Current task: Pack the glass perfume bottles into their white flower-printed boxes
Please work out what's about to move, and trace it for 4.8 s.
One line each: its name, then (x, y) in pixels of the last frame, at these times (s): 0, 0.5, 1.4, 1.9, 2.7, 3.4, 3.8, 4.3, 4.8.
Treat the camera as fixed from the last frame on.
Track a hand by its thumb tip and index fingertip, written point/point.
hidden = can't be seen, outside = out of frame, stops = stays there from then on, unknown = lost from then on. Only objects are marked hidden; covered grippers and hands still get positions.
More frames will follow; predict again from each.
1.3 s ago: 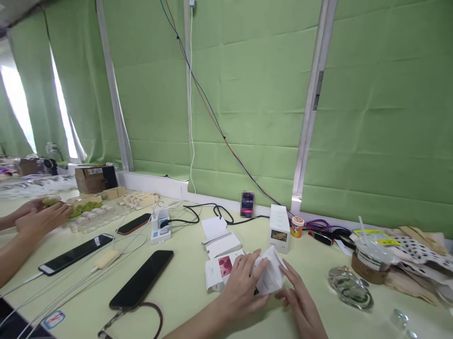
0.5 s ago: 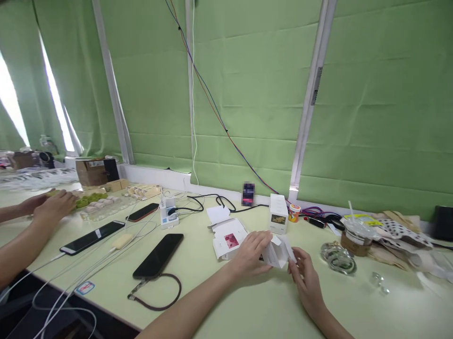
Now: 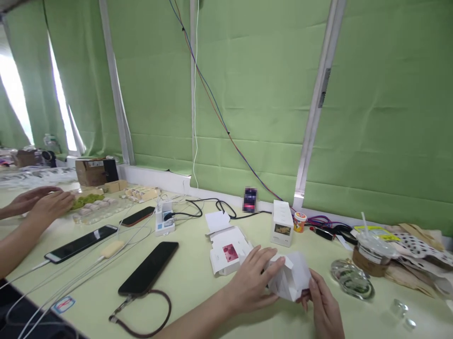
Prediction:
white box with green flower print: (289, 277) (286, 289) (293, 287) (288, 292) (284, 325) (280, 325) (278, 324) (281, 326) (280, 322)
left hand: (279, 297)/(286, 261) (279, 285)/(276, 248) (277, 288)/(278, 264) (278, 292)/(279, 271) (290, 313)/(283, 276) (280, 277)/(281, 275) (281, 280)/(282, 276) (280, 288)/(278, 275) (279, 286)/(277, 277)
right hand: (312, 281)/(303, 270) (312, 267)/(306, 268) (317, 269)/(313, 265) (312, 269)/(307, 268) (310, 285)/(303, 279) (307, 289)/(301, 283) (303, 292)/(302, 287) (309, 297)/(298, 280) (307, 295)/(296, 284)

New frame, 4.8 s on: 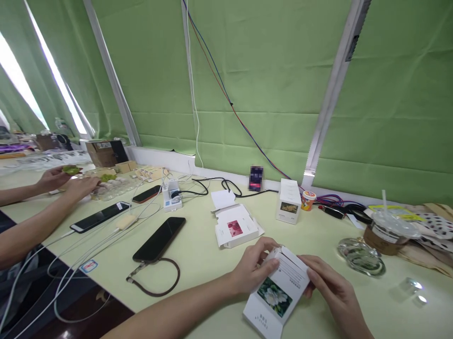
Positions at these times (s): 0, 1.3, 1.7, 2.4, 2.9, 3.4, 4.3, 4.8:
white box with green flower print: (278, 292) (276, 293) (276, 293) (274, 288) (272, 282) (289, 262) (288, 256) (283, 285)
left hand: (279, 260)/(278, 252) (277, 253)/(281, 253) (278, 255)/(282, 252) (275, 244)/(275, 246) (276, 250)/(271, 254) (284, 265)/(275, 236) (276, 264)/(276, 226) unknown
right hand: (308, 270)/(297, 260) (301, 275)/(288, 261) (298, 276)/(287, 257) (304, 274)/(290, 255) (296, 284)/(292, 255) (298, 265)/(298, 248) (306, 272)/(308, 245) (298, 281)/(299, 255)

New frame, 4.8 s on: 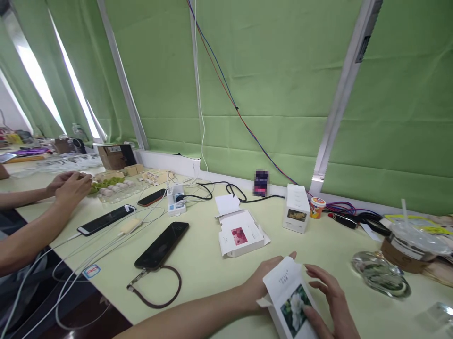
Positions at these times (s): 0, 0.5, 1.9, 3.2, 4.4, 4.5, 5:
white box with green flower print: (292, 303) (305, 287) (301, 275) stops
plain white cardboard insert: (228, 206) (228, 206) (226, 206) (333, 211) (300, 214) (292, 204) (316, 202)
right hand: (310, 301)/(309, 270) (319, 280)/(317, 257) (360, 288)/(344, 253) (348, 194)/(330, 189) (310, 218)/(302, 192) (303, 233)/(302, 192) (344, 213)/(324, 202)

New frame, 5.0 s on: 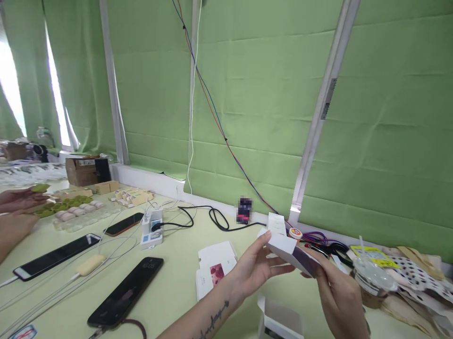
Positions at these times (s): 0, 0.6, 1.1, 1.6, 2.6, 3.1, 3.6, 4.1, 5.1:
white box with green flower print: (280, 323) (280, 323) (280, 323) (280, 323) (284, 338) outside (282, 338) (281, 337) (285, 338)
plain white cardboard insert: (292, 253) (288, 249) (297, 249) (305, 271) (296, 304) (290, 309) (284, 309) (285, 306) (284, 315)
left hand: (271, 232)/(284, 237) (269, 229)/(286, 233) (271, 236)/(291, 237) (277, 273)/(287, 257) outside/(272, 304) (277, 338)/(277, 295) (275, 335)/(272, 303) (275, 333)/(271, 292) (273, 334)/(277, 311)
right hand: (316, 264)/(300, 249) (317, 264)/(304, 243) (315, 265)/(314, 252) (333, 276)/(323, 279) (319, 298)/(309, 302) (308, 292)/(297, 283) (297, 289)/(285, 282) (297, 290)/(285, 279) (291, 312)/(270, 302)

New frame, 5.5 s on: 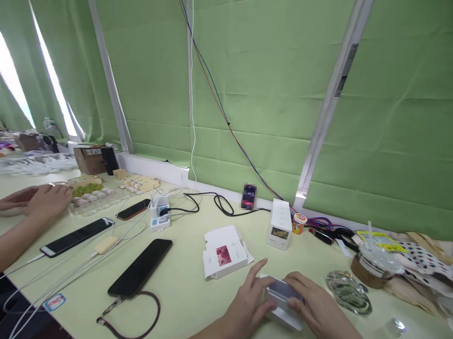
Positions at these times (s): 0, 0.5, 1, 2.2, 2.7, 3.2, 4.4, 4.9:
white box with green flower print: (285, 312) (287, 305) (290, 308) (283, 300) (273, 285) (273, 279) stops
plain white cardboard insert: (284, 292) (291, 291) (292, 294) (285, 286) (273, 263) stops
round glass perfume bottle: (353, 297) (353, 297) (353, 297) (353, 297) (353, 297) (353, 297) (319, 323) (327, 336)
silver bottle cap: hidden outside outside outside outside hidden (398, 334) (344, 332)
left hand: (272, 303)/(275, 281) (269, 303)/(282, 281) (272, 306)/(282, 279) (277, 307)/(263, 256) (270, 301)/(265, 265) (265, 314)/(257, 285) (317, 320)/(312, 307) (323, 333)/(326, 320)
right hand: (286, 295)/(279, 290) (302, 309)/(298, 273) (297, 313)/(297, 278) (304, 329)/(300, 279) (296, 298)/(294, 273) unknown

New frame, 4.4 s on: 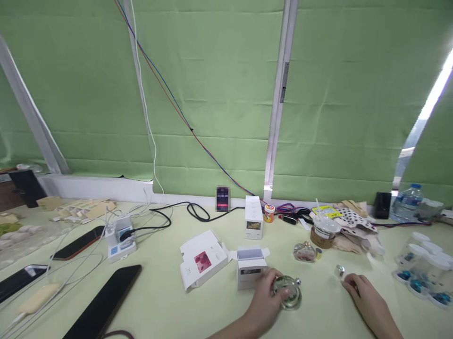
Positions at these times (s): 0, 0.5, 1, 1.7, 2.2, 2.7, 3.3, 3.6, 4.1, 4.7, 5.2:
round glass perfume bottle: (287, 292) (293, 300) (294, 302) (294, 302) (296, 307) (298, 308) (299, 309) (300, 310) (296, 304) stops
silver bottle cap: (345, 281) (309, 293) (311, 295) (308, 296) (311, 302) (313, 303) (314, 307) (316, 308) (312, 298) (312, 302) (314, 302)
left hand: (290, 293)/(286, 284) (295, 302)/(296, 290) (297, 305)/(298, 291) (297, 305)/(295, 289) (302, 315)/(298, 295) (303, 318)/(299, 297) (308, 322)/(302, 302) (306, 321)/(303, 302) (297, 307)/(296, 291) (299, 313)/(298, 296) (296, 309)/(296, 295)
right hand: (343, 281)/(346, 286) (311, 289)/(305, 286) (314, 290)/(306, 286) (312, 295)/(306, 293) (314, 303)/(307, 299) (316, 301)/(311, 307) (314, 299)/(317, 318) (314, 296)/(319, 320) (321, 294)/(311, 288) (314, 297)/(316, 317) (318, 295)/(313, 314)

